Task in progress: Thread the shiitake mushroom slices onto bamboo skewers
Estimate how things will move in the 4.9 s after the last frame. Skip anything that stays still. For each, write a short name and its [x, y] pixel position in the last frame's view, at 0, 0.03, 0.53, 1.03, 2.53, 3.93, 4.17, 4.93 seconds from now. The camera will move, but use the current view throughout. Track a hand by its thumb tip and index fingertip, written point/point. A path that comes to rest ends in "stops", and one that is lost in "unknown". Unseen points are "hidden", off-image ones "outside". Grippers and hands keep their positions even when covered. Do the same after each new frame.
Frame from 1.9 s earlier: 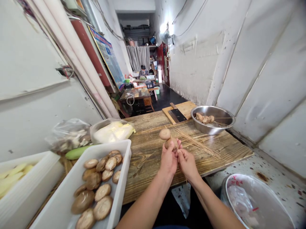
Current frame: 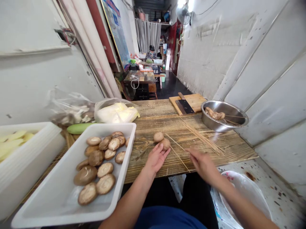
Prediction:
bamboo skewer with two shiitake mushrooms: [163, 142] [163, 142] [163, 143] [163, 143] [165, 142] [161, 141] [163, 144] [172, 143]
thin bamboo skewer: [178, 144] [178, 146] [177, 161] [174, 164] [173, 161] [172, 161] [173, 164] [180, 161]
left hand: [164, 145]/[163, 142] [163, 145]/[163, 142] [161, 145]/[162, 143] [162, 145]/[163, 143] [165, 144]/[165, 142] [162, 134]/[166, 135] [166, 137]/[169, 138] [168, 139]/[175, 137]
right hand: [190, 154]/[183, 151] [189, 159]/[181, 154] [184, 181]/[178, 172] [185, 178]/[178, 172] [183, 176]/[177, 169] [178, 174]/[173, 175] [181, 175]/[173, 172] [185, 171]/[180, 167]

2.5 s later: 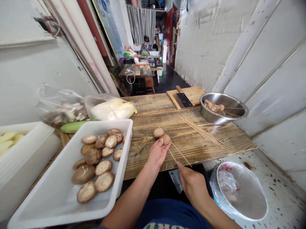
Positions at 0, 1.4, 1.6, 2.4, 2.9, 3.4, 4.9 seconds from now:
bamboo skewer with two shiitake mushrooms: [164, 137] [158, 136] [161, 139] [170, 139] [163, 145] [163, 149] [157, 152]
thin bamboo skewer: [173, 156] [170, 156] [172, 159] [179, 156] [174, 160] [172, 165] hidden
left hand: [163, 139]/[163, 137] [160, 129]/[164, 130] [164, 132]/[167, 133] [166, 134]/[174, 132] [147, 131]/[160, 128] [146, 134]/[159, 130] [140, 136]/[155, 133]
right hand: [182, 170]/[176, 163] [177, 169]/[172, 170] [180, 169]/[172, 167] [185, 166]/[179, 162] [183, 172]/[176, 168] [176, 175]/[172, 180] unknown

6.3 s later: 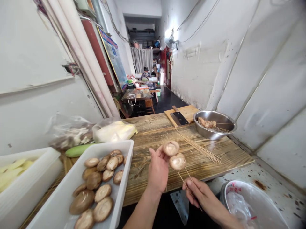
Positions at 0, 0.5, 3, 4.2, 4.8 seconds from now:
bamboo skewer with two shiitake mushrooms: [175, 157] [174, 164] [212, 126] stops
thin bamboo skewer: [181, 177] [184, 191] hidden hidden hidden
large brown shiitake mushroom: hidden hidden [109, 159] [161, 161] [163, 162]
left hand: [153, 149]/[166, 145] [172, 150]/[172, 146] [112, 158]/[110, 151] [157, 152]/[164, 153] [158, 154]/[163, 153]
right hand: [185, 180]/[181, 190] [188, 184]/[187, 195] unknown

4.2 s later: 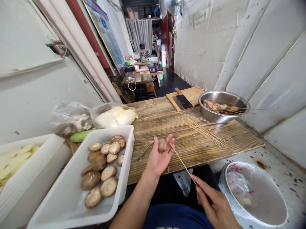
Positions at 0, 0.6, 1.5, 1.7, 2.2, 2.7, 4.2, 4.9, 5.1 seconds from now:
thin bamboo skewer: [184, 165] [180, 165] [184, 164] [185, 165] [186, 165] [190, 170] [182, 165] [184, 164] [185, 164]
large brown shiitake mushroom: [163, 146] [164, 147] [169, 146] [171, 146] [173, 149] [178, 156] [174, 158] [176, 157] [177, 157]
small brown shiitake mushroom: hidden hidden hidden hidden hidden hidden hidden [113, 147] [118, 144]
left hand: [157, 137]/[165, 138] [159, 139]/[164, 139] [166, 142]/[169, 139] [168, 143]/[171, 140] [171, 146]/[173, 141] [179, 153]/[179, 145] [172, 154]/[174, 148] [115, 150]/[115, 143] [121, 150]/[117, 144]
right hand: [198, 191]/[191, 175] [202, 197]/[192, 178] [206, 199]/[196, 179] [206, 199]/[196, 179] [203, 192]/[193, 175] [198, 186]/[190, 176] [187, 172]/[184, 180] unknown

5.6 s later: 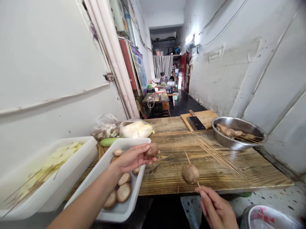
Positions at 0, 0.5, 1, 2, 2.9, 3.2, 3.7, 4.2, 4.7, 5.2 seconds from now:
thin bamboo skewer: [197, 182] [198, 190] [196, 189] [196, 189] [197, 190] [195, 190] [195, 189] [192, 180] [199, 170] [200, 177]
large brown shiitake mushroom: [190, 174] [191, 184] [188, 182] [187, 183] [188, 184] [187, 184] [187, 182] [185, 172] [194, 163] [193, 170]
small brown shiitake mushroom: [152, 150] [176, 153] [175, 155] [174, 156] [176, 157] [176, 159] [178, 161] [178, 155] [188, 145] [186, 147]
left hand: [151, 146]/[156, 148] [173, 147]/[179, 149] [173, 151]/[178, 150] [174, 152]/[177, 149] [175, 154]/[180, 151] [176, 156]/[179, 152] [178, 159]/[180, 154] [175, 152]/[179, 150] [198, 156]/[199, 155] [181, 139]/[188, 142]
right hand: [201, 195]/[195, 192] [206, 204]/[198, 206] [201, 200]/[195, 204] [203, 202]/[195, 205] [202, 202]/[196, 205] [201, 202]/[196, 208] [200, 199]/[197, 208] [196, 190]/[192, 196] [200, 178]/[193, 182] [202, 181]/[197, 190]

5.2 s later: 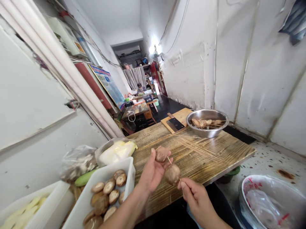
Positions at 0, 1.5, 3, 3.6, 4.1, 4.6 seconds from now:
thin bamboo skewer: [179, 179] [176, 180] [183, 168] [183, 168] [186, 177] [185, 173]
large brown shiitake mushroom: [173, 174] [169, 174] [179, 161] [177, 160] [173, 163] [171, 162]
small brown shiitake mushroom: [162, 155] [162, 160] [172, 151] [170, 152] [164, 154] [163, 156]
thin bamboo skewer: hidden hidden hidden hidden [186, 144] [185, 168]
left hand: [155, 148]/[163, 148] [160, 163]/[167, 160] [176, 153]/[179, 154] [176, 153]/[178, 154] [174, 160]/[172, 156] [170, 160]/[169, 157]
right hand: [181, 183]/[180, 194] [178, 183]/[175, 191] [181, 165]/[181, 172] [183, 166]/[183, 174] [191, 153]/[192, 148] [198, 180]/[189, 171]

